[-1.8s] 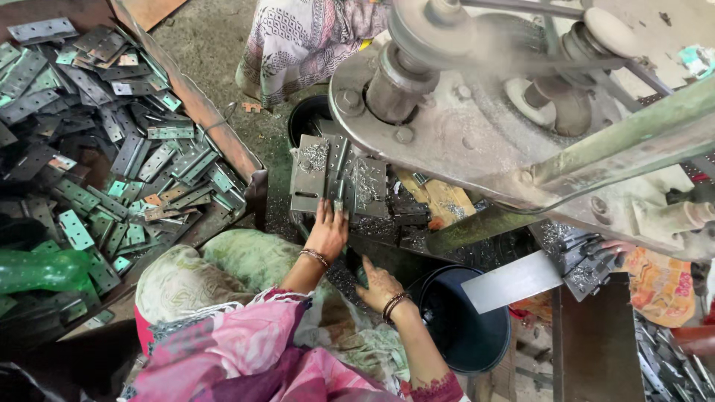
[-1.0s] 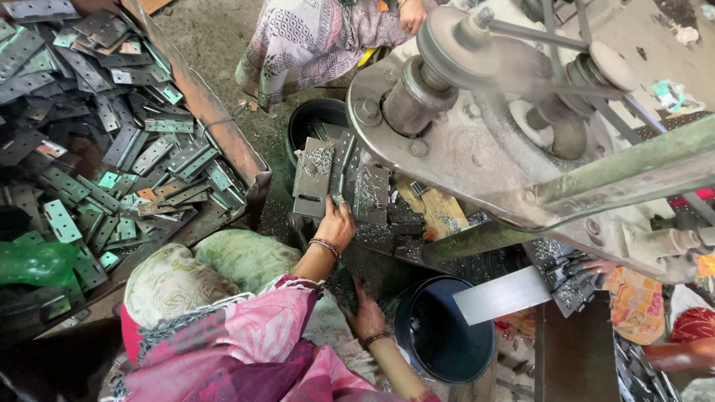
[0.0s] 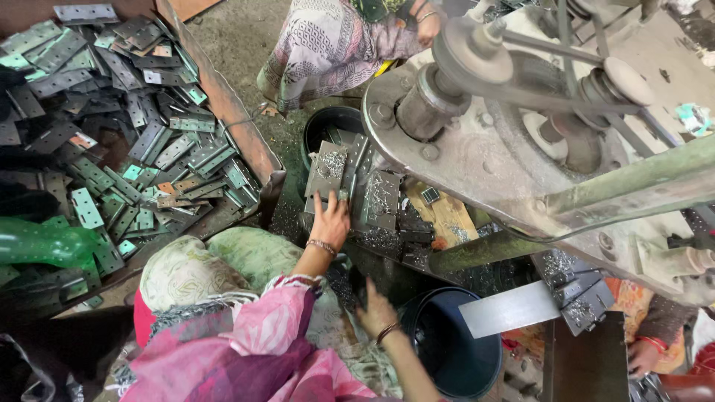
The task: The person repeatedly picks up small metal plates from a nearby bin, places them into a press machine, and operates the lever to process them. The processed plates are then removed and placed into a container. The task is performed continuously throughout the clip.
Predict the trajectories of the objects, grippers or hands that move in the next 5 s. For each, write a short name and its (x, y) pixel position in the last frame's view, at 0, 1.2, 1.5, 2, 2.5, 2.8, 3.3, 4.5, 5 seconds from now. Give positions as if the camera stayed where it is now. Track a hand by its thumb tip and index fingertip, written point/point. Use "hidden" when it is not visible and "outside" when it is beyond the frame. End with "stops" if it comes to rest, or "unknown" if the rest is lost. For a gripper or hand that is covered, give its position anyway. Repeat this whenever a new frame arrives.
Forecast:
steel hinge plate: (357, 170) (357, 170) (361, 164) (354, 185) (350, 211) (355, 221) (349, 206) (354, 183) (356, 172)
left hand: (344, 223)/(343, 211) (351, 196)/(346, 192) (352, 187)/(349, 183) (345, 209)/(340, 205) (335, 237)/(336, 223) (334, 226)/(333, 218) (337, 219)/(335, 198) (345, 210)/(343, 203) (347, 203)/(346, 188)
right hand: (358, 307)/(371, 274) (358, 308)/(371, 276) (344, 311)/(361, 282) (357, 306)/(370, 275) (354, 299)/(367, 272) (366, 250)/(376, 235) (352, 239)/(352, 222) (345, 311)/(360, 281) (343, 314)/(360, 283)

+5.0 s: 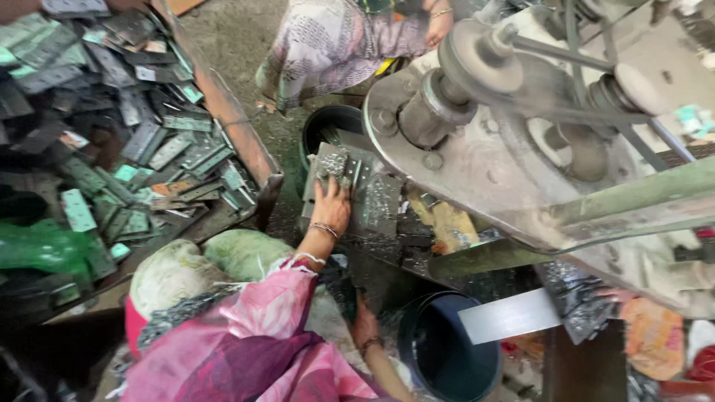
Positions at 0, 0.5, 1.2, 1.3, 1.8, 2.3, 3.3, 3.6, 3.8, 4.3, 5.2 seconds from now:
steel hinge plate: hidden hidden hidden hidden hidden (231, 182) (354, 175) (357, 174) (358, 171) (360, 164) (360, 174)
machine lever with dark green grip: (347, 299) (349, 301) (360, 286) (361, 286) (361, 285) (360, 284) (358, 289) (346, 302) (349, 300) stops
left hand: (346, 205)/(346, 190) (350, 201)/(348, 191) (233, 194)/(232, 186) (200, 214)/(203, 200) (191, 212)/(192, 209) (220, 178)/(218, 170) (348, 226)/(354, 207) (350, 223)/(355, 205) (351, 220)/(357, 203) (351, 216)/(349, 206) (353, 202)/(350, 195)
right hand: (341, 317)/(359, 286) (345, 312)/(359, 283) (374, 301)/(384, 268) (376, 302)/(385, 270) (381, 304)/(389, 273) (366, 302)/(376, 271) (356, 312)/(368, 277) (341, 311)/(359, 281) (351, 316)/(366, 282) (345, 318)/(364, 285) (350, 313)/(368, 282)

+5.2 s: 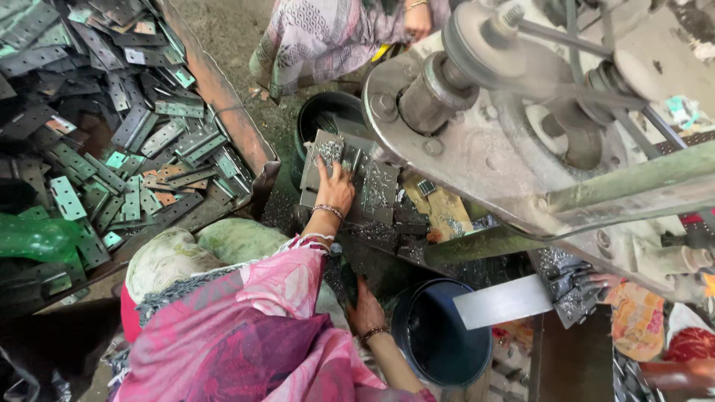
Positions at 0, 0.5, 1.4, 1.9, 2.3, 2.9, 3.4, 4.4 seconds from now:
steel hinge plate: (355, 162) (355, 163) (355, 164) (355, 163) (354, 162) (356, 155) (340, 176) (343, 212)
machine lever with dark green grip: (349, 285) (360, 269) (358, 271) (347, 288) (357, 272) (340, 291) (339, 251) (355, 275)
left hand: (348, 191)/(345, 184) (350, 193)/(343, 188) (353, 194)/(346, 191) (350, 193)/(344, 189) (346, 185)/(342, 183) (344, 181)/(341, 176) (325, 199)/(322, 183) (302, 217)/(302, 206)
right hand: (345, 301)/(363, 270) (361, 289)/(372, 256) (361, 295)/(372, 263) (342, 303)/(359, 274) (358, 295)/(369, 261) (336, 308)/(354, 279) (340, 271)/(350, 249) (353, 232)/(362, 223)

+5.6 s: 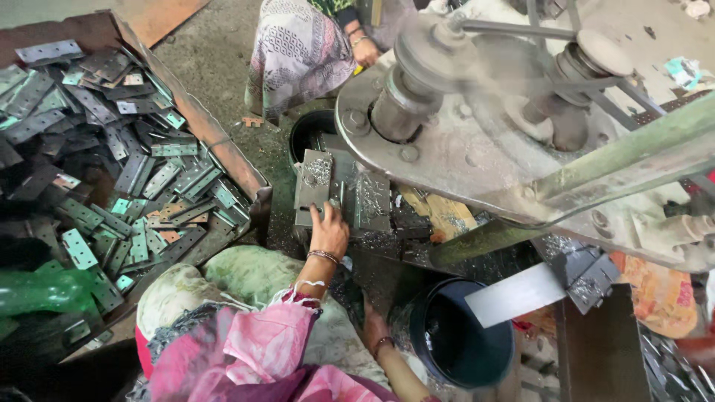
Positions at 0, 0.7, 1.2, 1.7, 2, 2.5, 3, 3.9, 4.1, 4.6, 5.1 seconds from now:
steel hinge plate: (341, 199) (342, 189) (344, 178) (347, 172) (344, 172) (344, 172) (344, 172) (344, 172) (344, 172) (344, 172) hidden
steel hinge plate: hidden hidden hidden hidden hidden hidden hidden (216, 213) (215, 215) (226, 195) (341, 189)
machine lever with dark green grip: (354, 304) (355, 301) (354, 300) (356, 302) (366, 294) (383, 279) (389, 282) (389, 279) (385, 279) (365, 277) (360, 280)
left hand: (344, 229)/(338, 222) (339, 218)/(337, 208) (339, 217)/(337, 206) (344, 208)/(341, 201) (322, 203)/(318, 194) (198, 238)/(195, 226) (214, 229)/(219, 222) (217, 221)/(217, 214) (217, 226)/(217, 221) (217, 206)/(208, 197) (344, 245)/(347, 225)
right hand: (350, 316)/(367, 281) (354, 317)/(369, 285) (352, 319)/(364, 287) (354, 314)/(367, 285) (367, 316)/(376, 282) (383, 297)/(391, 265) (393, 300)/(396, 269) (394, 300)/(396, 265) (390, 298)/(393, 264) (368, 298)/(376, 266) (361, 298)/(371, 266)

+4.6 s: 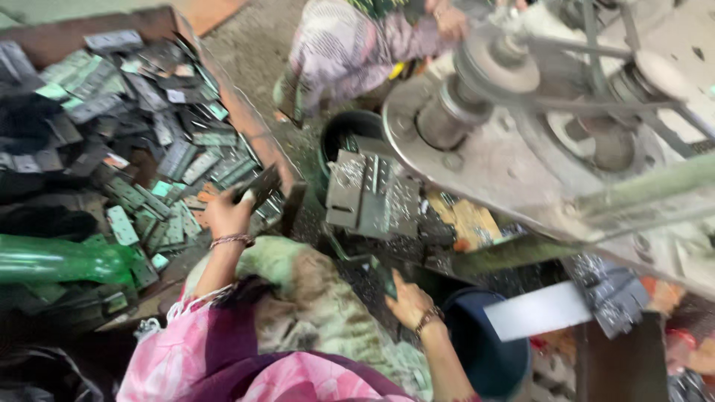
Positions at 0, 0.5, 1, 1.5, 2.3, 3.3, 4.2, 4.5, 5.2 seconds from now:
steel hinge plate: (259, 186) (371, 191) (373, 178) (375, 180) (373, 180) (369, 204) (395, 230) (369, 217) (369, 202)
machine lever with dark green grip: (385, 279) (381, 282) (371, 301) (374, 301) (373, 301) (376, 287) (388, 316) (388, 316) (369, 302)
left hand: (250, 196)/(242, 187) (367, 246)/(372, 226) (370, 230)/(372, 213) (367, 217)/(365, 211) (366, 204)/(363, 197) (359, 231)/(359, 218) (366, 230)/(366, 222) (350, 221)/(349, 201) (365, 224)/(360, 211)
right hand: (387, 300)/(397, 269) (380, 300)/(392, 269) (369, 313)/(383, 284) (373, 321)/(389, 287) (370, 316)/(384, 285) (376, 311)/(389, 279) (398, 244)/(404, 233) (378, 242)/(373, 227) (365, 316)/(381, 285)

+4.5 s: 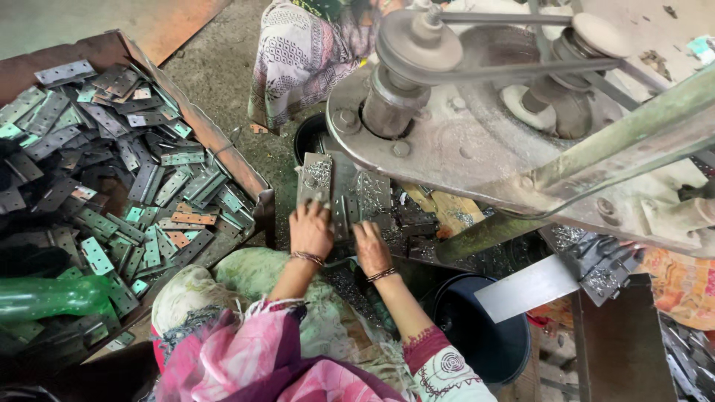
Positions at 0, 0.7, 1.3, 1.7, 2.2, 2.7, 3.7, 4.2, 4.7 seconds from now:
steel hinge plate: (345, 216) (345, 201) (346, 192) (346, 180) (349, 173) stops
machine lever with dark green grip: (378, 310) (361, 300) (363, 300) (361, 298) (362, 300) (380, 284) (394, 283) (387, 285) (391, 300)
left hand: (329, 222)/(326, 202) (346, 224)/(340, 211) (343, 217)/(342, 207) (343, 210)/(341, 204) (343, 205)/(342, 195) (266, 201)/(264, 191) (221, 255)/(207, 245) (211, 248)/(205, 242) (181, 236)/(172, 216)
right hand: (362, 239)/(354, 225) (360, 315)/(371, 282) (366, 321)/(376, 286) (360, 317)/(371, 286) (362, 316)/(372, 285) (383, 304)/(389, 270) (399, 300)/(400, 267) (390, 301)/(394, 265) (347, 344)/(343, 334)

